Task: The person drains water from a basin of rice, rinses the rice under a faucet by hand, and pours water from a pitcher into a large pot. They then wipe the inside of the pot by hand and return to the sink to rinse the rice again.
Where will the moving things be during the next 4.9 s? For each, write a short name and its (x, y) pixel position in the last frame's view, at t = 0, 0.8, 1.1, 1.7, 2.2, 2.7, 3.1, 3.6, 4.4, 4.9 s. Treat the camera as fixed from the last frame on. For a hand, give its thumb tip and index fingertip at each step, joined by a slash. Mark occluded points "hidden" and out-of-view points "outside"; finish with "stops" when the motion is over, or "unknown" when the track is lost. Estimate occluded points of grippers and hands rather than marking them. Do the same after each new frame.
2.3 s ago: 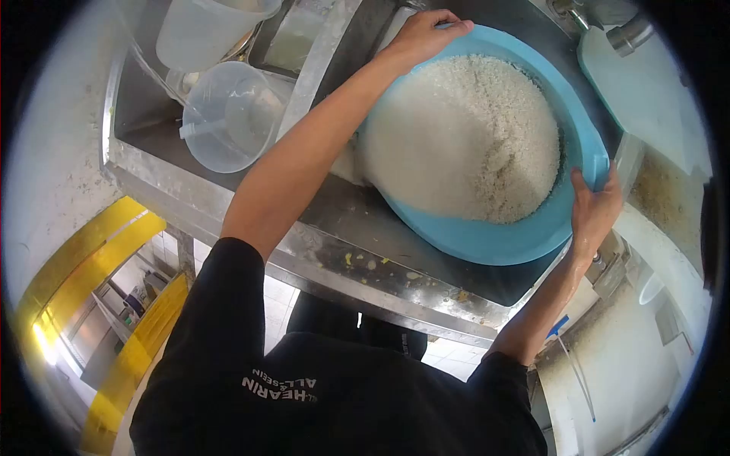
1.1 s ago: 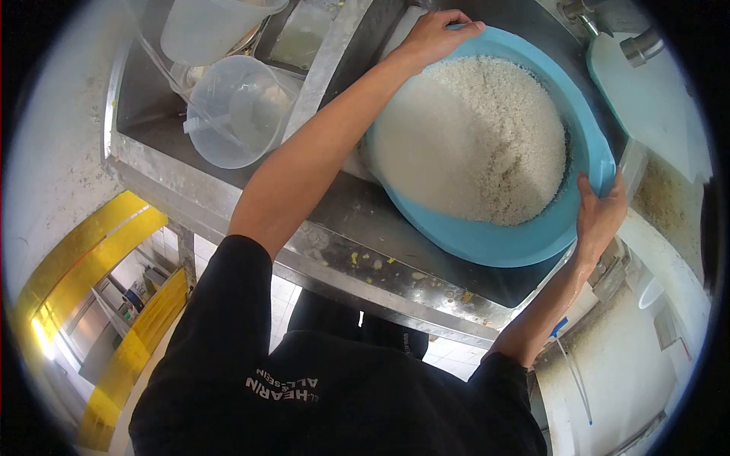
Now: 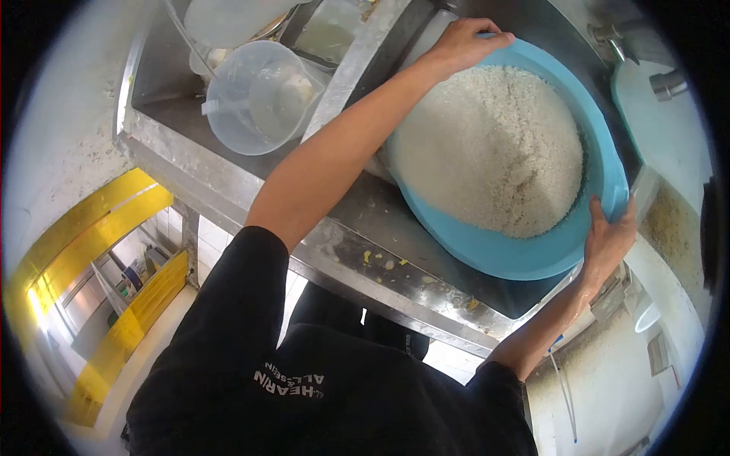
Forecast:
blue plastic basin: (506, 158) (507, 159) (508, 158) (508, 159) (508, 158) (508, 158) (511, 156) (492, 142) (496, 137) (496, 137)
white rice: (500, 152) (499, 151) (499, 151) (499, 150) (499, 150) (500, 147) (505, 145) (501, 140) (525, 149) (525, 149)
left hand: (513, 42)/(500, 42) (509, 40)/(497, 38) (508, 41)/(496, 44) (508, 39)/(495, 41) (505, 38)/(494, 40) (503, 38)/(492, 40) (509, 35)/(496, 38) (543, 48)/(541, 46) (638, 71)/(620, 65) (552, 93)/(536, 88)
right hand: (597, 196)/(617, 190) (596, 199)/(623, 194) (597, 199)/(616, 194) (597, 200)/(617, 194) (595, 201)/(618, 195) (593, 201)/(620, 194) (599, 197)/(619, 191) (591, 162)/(607, 157) (570, 180)/(574, 171) (567, 194)/(571, 187)

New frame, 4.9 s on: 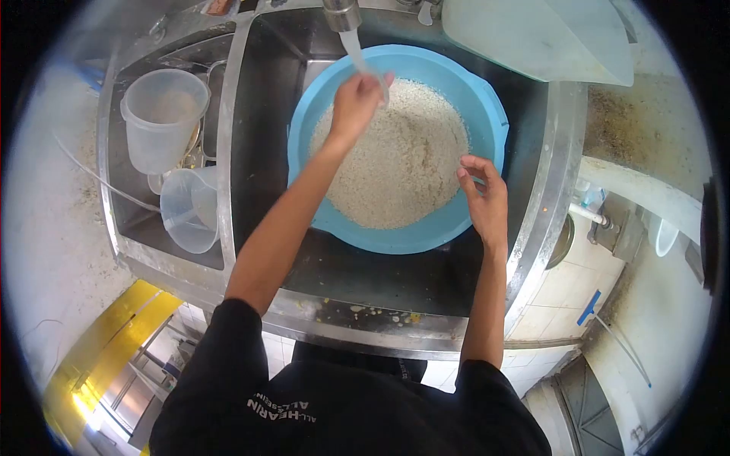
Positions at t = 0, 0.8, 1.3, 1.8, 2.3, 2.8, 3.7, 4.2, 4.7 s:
left hand: (393, 84)/(382, 89) (409, 135)/(382, 102) (389, 177)/(392, 123) (372, 170)/(370, 133) (394, 142)/(373, 125) (389, 92)/(374, 102) (379, 193)/(384, 143) (375, 142)/(366, 126) (368, 158)/(331, 140)
right hand: (462, 171)/(466, 160) (414, 131)/(429, 113) (420, 130)/(433, 112) (417, 131)/(434, 114) (416, 129)/(435, 114) (414, 133)/(435, 119) (419, 131)/(435, 114) (405, 161)/(399, 132) (396, 143)/(400, 122)

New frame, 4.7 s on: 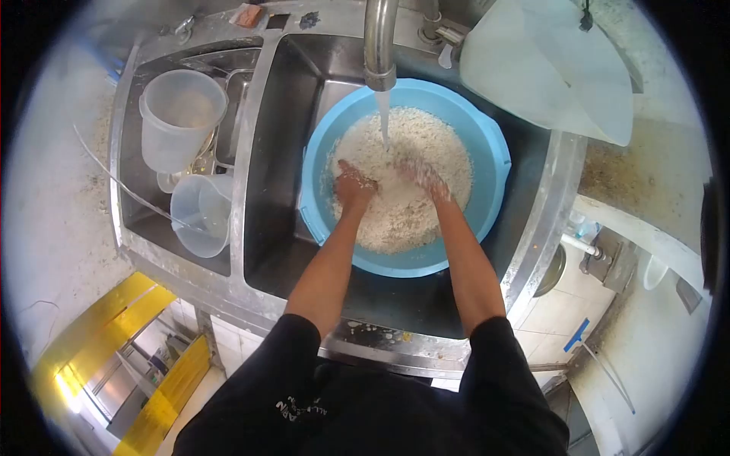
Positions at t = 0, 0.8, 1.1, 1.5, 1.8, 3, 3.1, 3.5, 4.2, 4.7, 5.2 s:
white rice: (400, 180) (396, 176) (395, 177) (395, 175) (395, 178) (393, 157) (393, 164) (392, 180) (392, 181) (391, 176) (397, 185)
left hand: (375, 182)/(342, 161) (377, 187)/(353, 180) (358, 172)/(367, 179) (367, 169)/(356, 167) (369, 191)/(363, 198) (361, 161)/(333, 150) (365, 155)/(339, 144) (375, 175)/(362, 173) (384, 164)/(377, 155) (377, 116)/(381, 125) (380, 179)/(386, 139)
right hand: (402, 170)/(409, 150) (411, 196)/(437, 183) (418, 176)/(411, 175) (413, 173)/(431, 153) (404, 207)/(426, 201) (420, 174)/(450, 155) (420, 170)/(451, 152) (404, 198)/(411, 176) (418, 164)/(426, 151) (410, 134)/(408, 130) (423, 180)/(427, 163)

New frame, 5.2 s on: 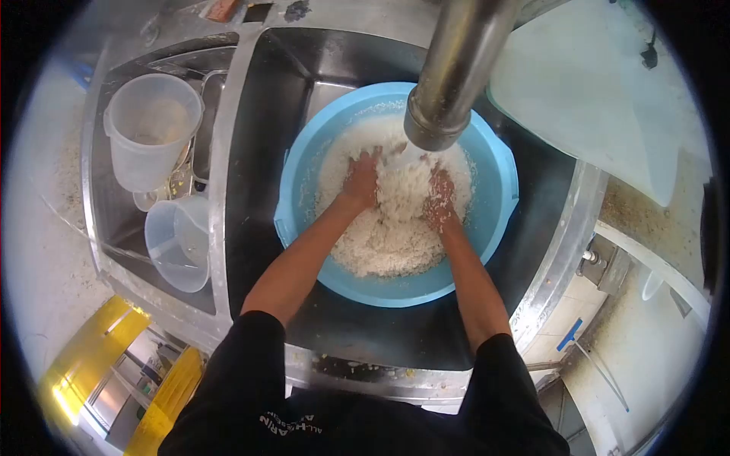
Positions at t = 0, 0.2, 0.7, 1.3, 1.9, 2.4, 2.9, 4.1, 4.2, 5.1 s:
white rice: (395, 199) (394, 189) (393, 194) (390, 192) (390, 184) (391, 181) (387, 188) (390, 185) (388, 186) (388, 202)
left hand: (376, 194)/(384, 149) (383, 164)/(360, 139) (383, 186)/(385, 161) (368, 180)/(336, 173) (370, 195)/(339, 194) (357, 175)/(351, 178) (347, 178)/(368, 186) (353, 145)/(349, 151) (362, 152)/(358, 158) (368, 196)/(345, 163)
right hand: (422, 192)/(428, 174) (415, 174)/(420, 162) (414, 182)/(422, 159) (424, 189)/(440, 184) (407, 213)/(430, 202) (409, 208)/(430, 189) (408, 201)/(396, 199) (415, 151)/(416, 142) (411, 162)/(412, 152) (431, 183)/(435, 160)

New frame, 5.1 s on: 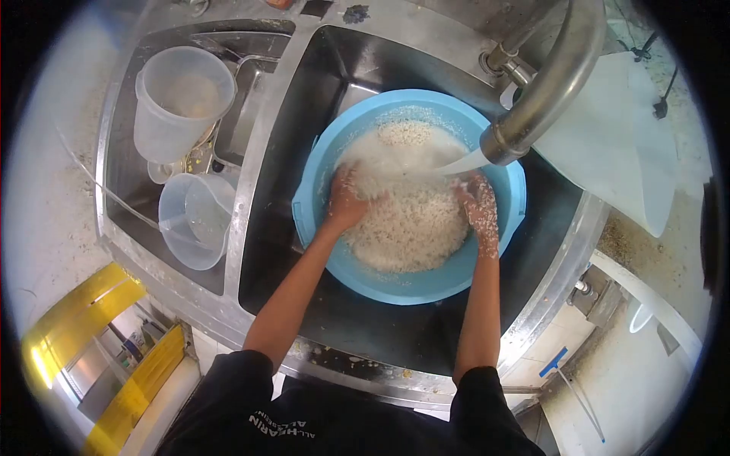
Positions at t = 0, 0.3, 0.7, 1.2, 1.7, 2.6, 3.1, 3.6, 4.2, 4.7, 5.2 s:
white rice: (405, 209) (403, 194) (405, 211) (402, 205) (404, 200) (407, 195) (402, 198) (402, 186) (408, 180) (402, 199) (402, 190)
left hand: (387, 200)/(369, 167) (383, 120)/(383, 125) (385, 230)/(400, 199) (391, 174)/(380, 157) (390, 184)/(386, 177) (364, 171)/(372, 181) (378, 192)/(376, 201) (374, 200)/(355, 204) (367, 183)/(339, 177) (383, 204)/(373, 196) (378, 127)/(371, 138)
right hand: (448, 196)/(453, 176) (441, 137)/(436, 129) (418, 235)/(427, 194) (426, 197)/(431, 175) (411, 194)/(435, 175) (444, 197)/(442, 194) (417, 219)/(419, 219) (414, 227)/(436, 213) (446, 205)/(472, 195) (425, 219)/(426, 202) (440, 143)/(445, 138)

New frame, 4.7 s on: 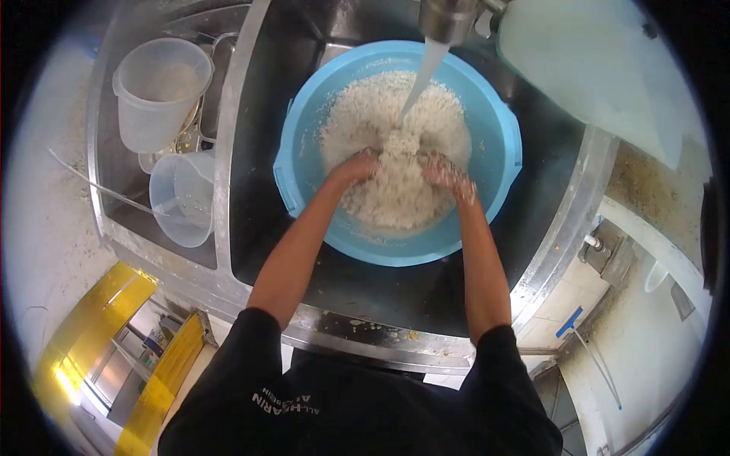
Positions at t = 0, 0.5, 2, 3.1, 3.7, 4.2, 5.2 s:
white rice: (395, 153) (392, 142) (394, 154) (393, 152) (396, 143) (390, 136) (393, 143)
left hand: (376, 160)/(366, 154) (357, 79)/(354, 94) (384, 130)/(377, 123) (375, 154)/(333, 142) (369, 166)/(341, 156) (335, 123)/(362, 131) (349, 78)/(352, 88)
right hand: (420, 170)/(421, 154) (426, 89)/(433, 85) (415, 146)/(421, 131) (417, 167)/(444, 149) (415, 180)/(435, 169) (428, 152)/(432, 142) (435, 80)/(437, 83)

